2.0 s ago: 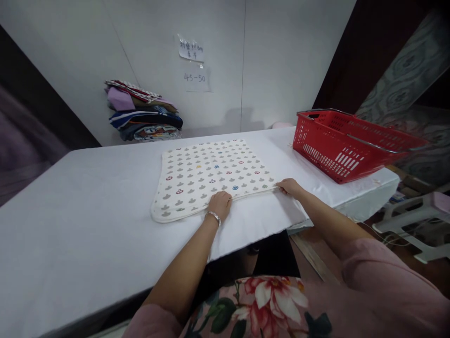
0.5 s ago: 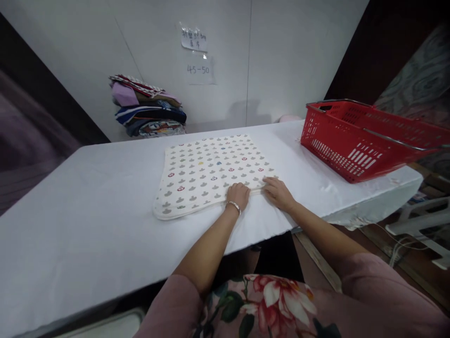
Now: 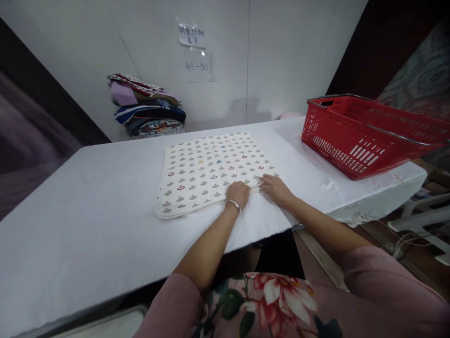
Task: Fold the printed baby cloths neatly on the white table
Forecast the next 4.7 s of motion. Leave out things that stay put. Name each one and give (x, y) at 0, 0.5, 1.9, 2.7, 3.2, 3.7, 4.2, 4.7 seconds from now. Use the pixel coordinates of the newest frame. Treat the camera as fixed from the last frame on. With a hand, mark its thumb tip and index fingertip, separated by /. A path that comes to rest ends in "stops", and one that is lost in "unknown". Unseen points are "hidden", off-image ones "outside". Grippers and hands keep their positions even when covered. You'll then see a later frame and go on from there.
white mushroom-print baby cloth: (211, 165) (211, 164) (211, 166) (212, 166) (212, 167) (213, 167) (223, 171) (219, 173)
left hand: (249, 188)/(248, 191) (250, 189)/(249, 191) (252, 193)/(255, 192) (252, 194)/(255, 192) (258, 194)/(254, 191) (259, 189)/(261, 188) (259, 196)/(263, 197) (223, 203)/(228, 201)
right hand: (263, 189)/(260, 190) (267, 188)/(264, 190) (277, 181)/(281, 184) (276, 180)/(282, 183) (279, 178)/(283, 181) (283, 177)/(288, 181) (284, 189)/(294, 189) (259, 195)/(253, 191)

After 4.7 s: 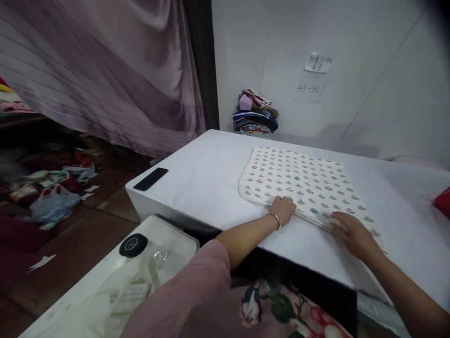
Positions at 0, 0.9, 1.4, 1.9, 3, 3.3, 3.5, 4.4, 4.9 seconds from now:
left hand: (288, 209)/(293, 211) (245, 190)/(237, 183) (246, 187)/(243, 183) (247, 190)/(242, 184) (243, 189)/(241, 184) (241, 190)/(240, 184) (244, 189)/(241, 184) (247, 191)/(242, 190) (245, 193)/(244, 194)
right hand: (333, 225)/(327, 217) (252, 192)/(250, 191) (249, 191)/(247, 192) (250, 193)/(247, 188) (246, 195)/(244, 193) (247, 195)/(244, 192) (249, 191)/(245, 190) (252, 188)/(250, 189) (253, 187)/(250, 188)

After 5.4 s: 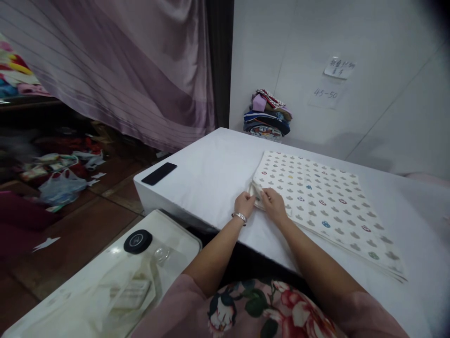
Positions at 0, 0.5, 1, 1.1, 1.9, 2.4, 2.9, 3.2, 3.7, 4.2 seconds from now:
left hand: (253, 197)/(252, 201) (253, 197)/(250, 198) (251, 197)/(249, 192) (250, 197)/(249, 192) (251, 197)/(250, 191) (253, 198)/(249, 191) (252, 195)/(248, 190) stops
right hand: (263, 192)/(259, 192) (257, 199)/(254, 201) (256, 201)/(253, 203) (255, 202)/(253, 203) (255, 201)/(253, 204) (258, 196)/(256, 200) (255, 200)/(253, 201) (257, 204)/(253, 202) (272, 219)/(269, 210) (266, 209)/(263, 208)

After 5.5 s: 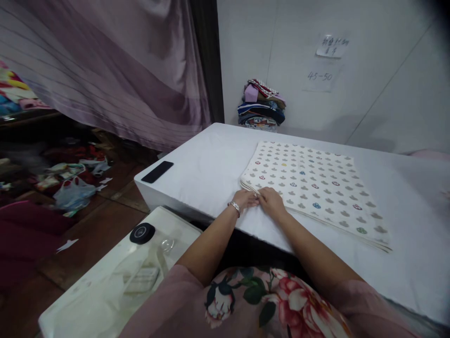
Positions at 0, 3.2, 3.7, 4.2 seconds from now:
left hand: (257, 191)/(255, 194) (248, 185)/(248, 189) (246, 185)/(245, 188) (247, 196)/(245, 198)

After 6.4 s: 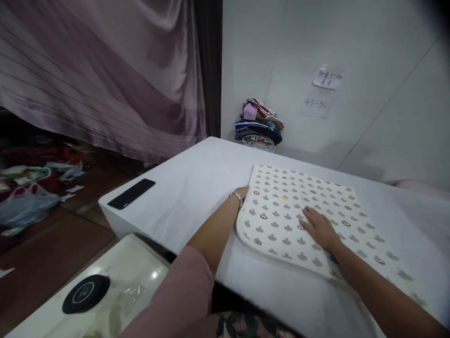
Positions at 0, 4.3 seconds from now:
white mushroom-print baby cloth: (309, 210) (298, 209)

